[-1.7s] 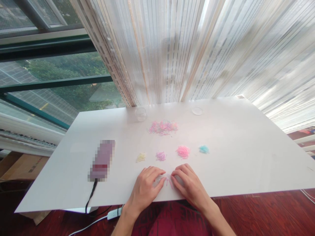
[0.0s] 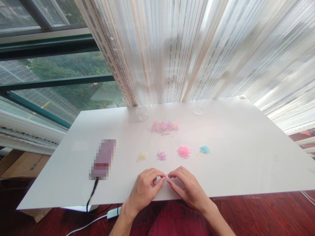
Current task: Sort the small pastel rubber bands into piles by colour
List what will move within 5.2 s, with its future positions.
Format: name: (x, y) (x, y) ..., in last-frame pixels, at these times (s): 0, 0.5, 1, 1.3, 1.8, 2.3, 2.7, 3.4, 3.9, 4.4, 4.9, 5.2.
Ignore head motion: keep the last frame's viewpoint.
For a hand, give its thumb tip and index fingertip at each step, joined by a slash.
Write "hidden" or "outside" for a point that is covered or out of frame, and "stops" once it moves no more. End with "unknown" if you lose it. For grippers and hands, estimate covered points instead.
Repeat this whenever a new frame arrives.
yellow rubber band: hidden hidden (165, 177) (165, 177) (145, 157) (141, 156) hidden hidden hidden hidden hidden hidden
left hand: (164, 178)/(166, 180) (163, 178)/(165, 181) (163, 177)/(164, 181) (163, 177)/(164, 180) (144, 161)/(145, 161) (138, 157)/(139, 157) (136, 158)/(138, 157) (162, 183)/(164, 179) (163, 180)/(166, 178) (164, 177)/(167, 178) stops

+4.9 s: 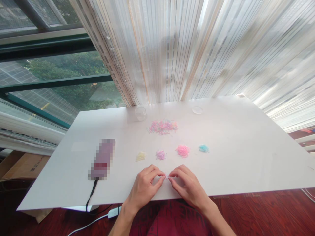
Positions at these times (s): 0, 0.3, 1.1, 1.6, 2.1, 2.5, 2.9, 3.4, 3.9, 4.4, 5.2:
purple rubber band: hidden hidden hidden hidden hidden hidden (165, 177) (163, 173) (157, 156) hidden hidden
left hand: (164, 176)/(166, 178) (164, 176)/(166, 177) (163, 177)/(167, 176) (165, 180)/(167, 177) (165, 179)/(166, 178) (164, 178)/(166, 179) (164, 178)/(165, 180) (160, 173)/(163, 174) (154, 158)/(155, 158) (156, 165)/(157, 163) (161, 178)/(162, 175)
right hand: (171, 178)/(169, 179) (172, 178)/(170, 179) (173, 177)/(171, 178) (173, 177)/(170, 178) (173, 177)/(170, 179) (172, 178)/(170, 179) (173, 177)/(170, 180) (173, 175)/(171, 175) (174, 173)/(172, 175) (175, 172)/(172, 174) (169, 180)/(168, 178)

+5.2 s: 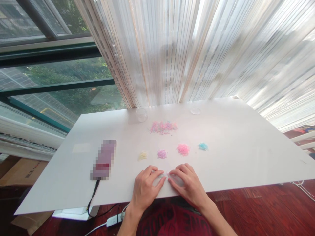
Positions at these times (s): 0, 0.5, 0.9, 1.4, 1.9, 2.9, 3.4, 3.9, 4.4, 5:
purple rubber band: hidden hidden hidden hidden (164, 172) (163, 168) (161, 153) hidden hidden hidden
left hand: (163, 176)/(164, 173) (162, 174)/(164, 177) (162, 175)/(164, 177) (162, 175)/(164, 176) (162, 174)/(164, 175) (161, 168)/(162, 170) (159, 153)/(160, 154) (157, 157)/(158, 157) (158, 176)/(160, 175) (164, 172)/(166, 175)
right hand: (171, 178)/(170, 176) (171, 177)/(169, 174) (170, 175)/(167, 173) (170, 175)/(167, 175) (173, 171)/(170, 171) (174, 170)/(171, 173) (174, 170)/(173, 174) (174, 169)/(172, 174) (175, 169)/(171, 170) (171, 173)/(168, 172)

